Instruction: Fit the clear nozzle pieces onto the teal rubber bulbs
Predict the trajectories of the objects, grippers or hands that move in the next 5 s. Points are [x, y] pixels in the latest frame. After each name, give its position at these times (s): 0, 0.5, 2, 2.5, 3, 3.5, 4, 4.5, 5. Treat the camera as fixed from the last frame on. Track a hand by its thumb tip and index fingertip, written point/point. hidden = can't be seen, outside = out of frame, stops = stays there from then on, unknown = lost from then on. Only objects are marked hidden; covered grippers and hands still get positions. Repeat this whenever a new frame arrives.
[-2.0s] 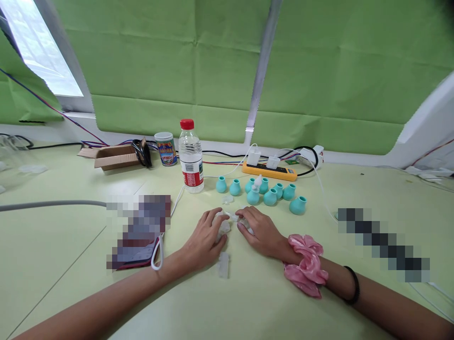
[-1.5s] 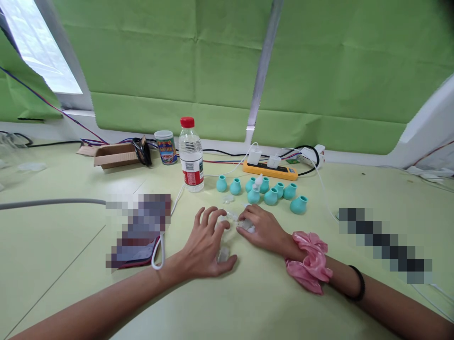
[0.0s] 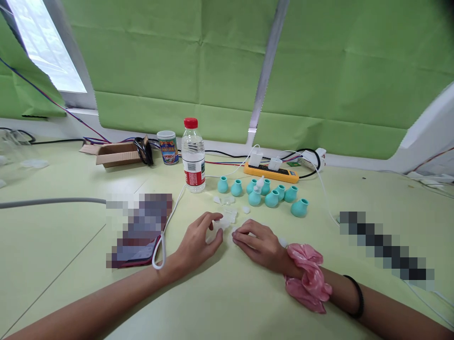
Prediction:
left hand: [219, 231]/[223, 221] [228, 240]/[232, 231] [229, 242]/[233, 231] [229, 242]/[231, 232] [229, 244]/[229, 238] [231, 246]/[232, 233] [232, 246]/[233, 232] [229, 241]/[232, 228] [228, 243]/[232, 229]
right hand: [238, 241]/[233, 241] [239, 239]/[234, 238] [240, 236]/[233, 233] [234, 246]/[231, 232] [234, 243]/[229, 233] [236, 244]/[235, 234] [235, 244]/[235, 236] [250, 222]/[250, 215] [279, 193]/[285, 186]

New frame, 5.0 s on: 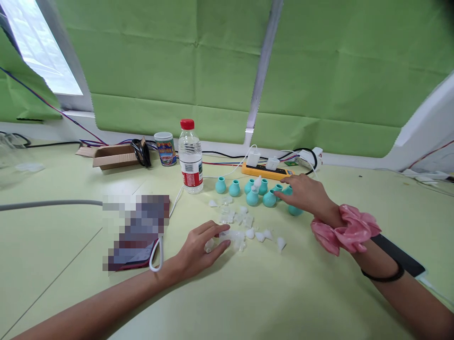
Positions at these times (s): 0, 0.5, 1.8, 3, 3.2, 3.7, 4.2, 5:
teal rubber bulb: [270, 199] [270, 198] [249, 228] [250, 232] [251, 234] [252, 231] [252, 237] [255, 246]
clear plastic nozzle tube: [231, 236] [230, 237] [224, 224] [225, 230] [226, 231] [228, 233] [233, 242] [228, 234]
left hand: [226, 243]/[230, 229] [226, 244]/[231, 230] [220, 234]/[226, 220] [225, 235]/[228, 224] [226, 235]/[229, 223] [229, 239]/[233, 226] [231, 252]/[240, 236] [223, 239]/[228, 218]
right hand: [276, 192]/[282, 185] [275, 197]/[277, 191] [242, 234]/[238, 224] [240, 240]/[232, 229] [238, 241]/[232, 227] [235, 249]/[231, 229] [240, 256]/[234, 242] [237, 235]/[236, 241]

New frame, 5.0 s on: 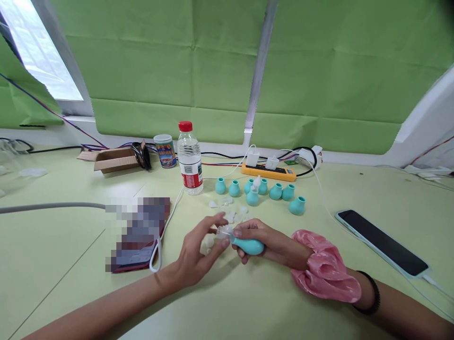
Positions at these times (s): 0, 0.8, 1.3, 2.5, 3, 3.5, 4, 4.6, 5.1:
teal rubber bulb: [250, 246] [259, 227] [255, 230] [257, 231] [264, 243] [273, 250] [279, 242] [220, 218] [196, 209]
clear plastic nozzle tube: [226, 234] [246, 210] [239, 220] [238, 228] [240, 227] [252, 236] [263, 233] hidden hidden
translucent white nozzle tip: hidden hidden [216, 219] [228, 230] [228, 223] [240, 221] [246, 222] [208, 179] [202, 185]
left hand: [221, 240]/[226, 219] [215, 233]/[215, 224] [217, 222]/[217, 216] [227, 233]/[234, 227] [233, 227]/[242, 226] [246, 223]/[252, 235] [251, 228]/[261, 231] [213, 182]/[215, 181] [202, 190]/[199, 187]
right hand: [235, 235]/[234, 242] [247, 210]/[245, 218] [237, 227]/[239, 229] [238, 241]/[236, 241] [243, 228]/[244, 245] [251, 224]/[245, 240] [252, 241]/[247, 231] [250, 225]/[249, 209] [242, 233]/[236, 212]

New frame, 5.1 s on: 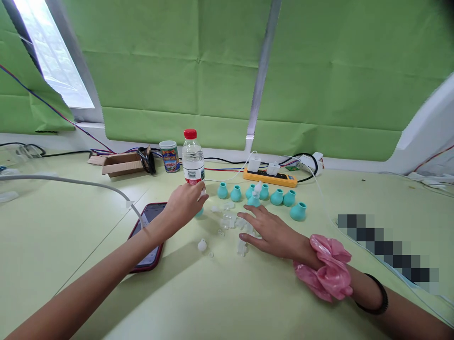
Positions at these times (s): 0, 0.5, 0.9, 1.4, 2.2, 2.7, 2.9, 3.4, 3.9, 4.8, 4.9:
left hand: [205, 194]/[203, 191] [216, 217]/[216, 210] [205, 265]/[223, 260] [225, 230]/[231, 223] [233, 222]/[240, 215] [226, 240]/[231, 235] [228, 240]/[225, 238] [221, 236]/[224, 238] [223, 236]/[229, 234] [232, 241]/[235, 238] [232, 240]/[235, 236]
right hand: [243, 237]/[238, 216] [294, 259]/[286, 236] [257, 235]/[255, 231] [234, 240]/[228, 217] [245, 224]/[237, 219] [240, 239]/[234, 228] [245, 230]/[238, 225] [237, 250]/[229, 240] [236, 246]/[232, 238] [236, 248]/[234, 232] [236, 248]/[235, 230]

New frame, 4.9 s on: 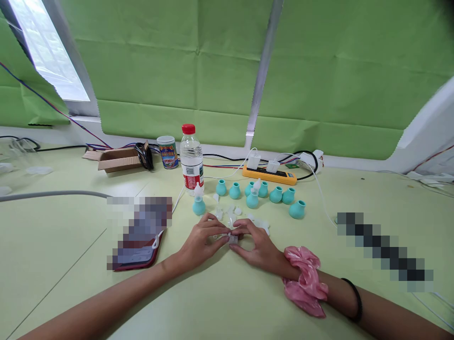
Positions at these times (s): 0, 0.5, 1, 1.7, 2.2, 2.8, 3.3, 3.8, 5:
clear plastic nozzle tube: [231, 238] [232, 237] [232, 236] [231, 238] [231, 238] [230, 239] [227, 238] [227, 237] [224, 230]
left hand: [229, 238]/[233, 235] [229, 239]/[235, 235] [228, 235]/[233, 236] [229, 240]/[232, 235] [223, 241]/[232, 232] [225, 247]/[234, 238] [229, 243]/[230, 234] [230, 243]/[231, 234] [224, 237]/[227, 225]
right hand: [233, 246]/[232, 228] [233, 244]/[233, 230] [233, 244]/[231, 231] [233, 244]/[231, 237] [232, 245]/[230, 234] [232, 243]/[230, 236] [233, 242]/[232, 237] [233, 245]/[233, 241] [302, 207]/[306, 209]

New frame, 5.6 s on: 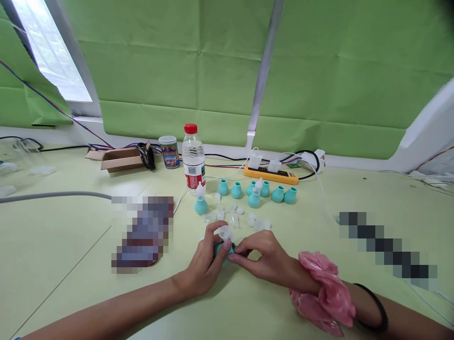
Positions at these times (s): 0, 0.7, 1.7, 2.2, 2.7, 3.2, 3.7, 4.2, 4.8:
clear plastic nozzle tube: [225, 233] [238, 231] [233, 244] [234, 243] [233, 235] stops
translucent white nozzle tip: hidden hidden hidden hidden hidden [253, 223] [242, 234] stops
left hand: [228, 242]/[229, 228] [238, 253]/[233, 238] [227, 250]/[229, 249] [226, 248]/[228, 245] [234, 242]/[230, 239] [234, 244]/[232, 238] [235, 244]/[232, 241] [235, 246]/[231, 249] [232, 245]/[228, 248]
right hand: [231, 259]/[236, 265] [242, 239]/[239, 230] [237, 249]/[229, 242] [229, 246]/[229, 243] [251, 220]/[248, 210] [251, 223]/[249, 223] [249, 238]/[243, 234] [246, 242]/[238, 238] [243, 240]/[235, 236]

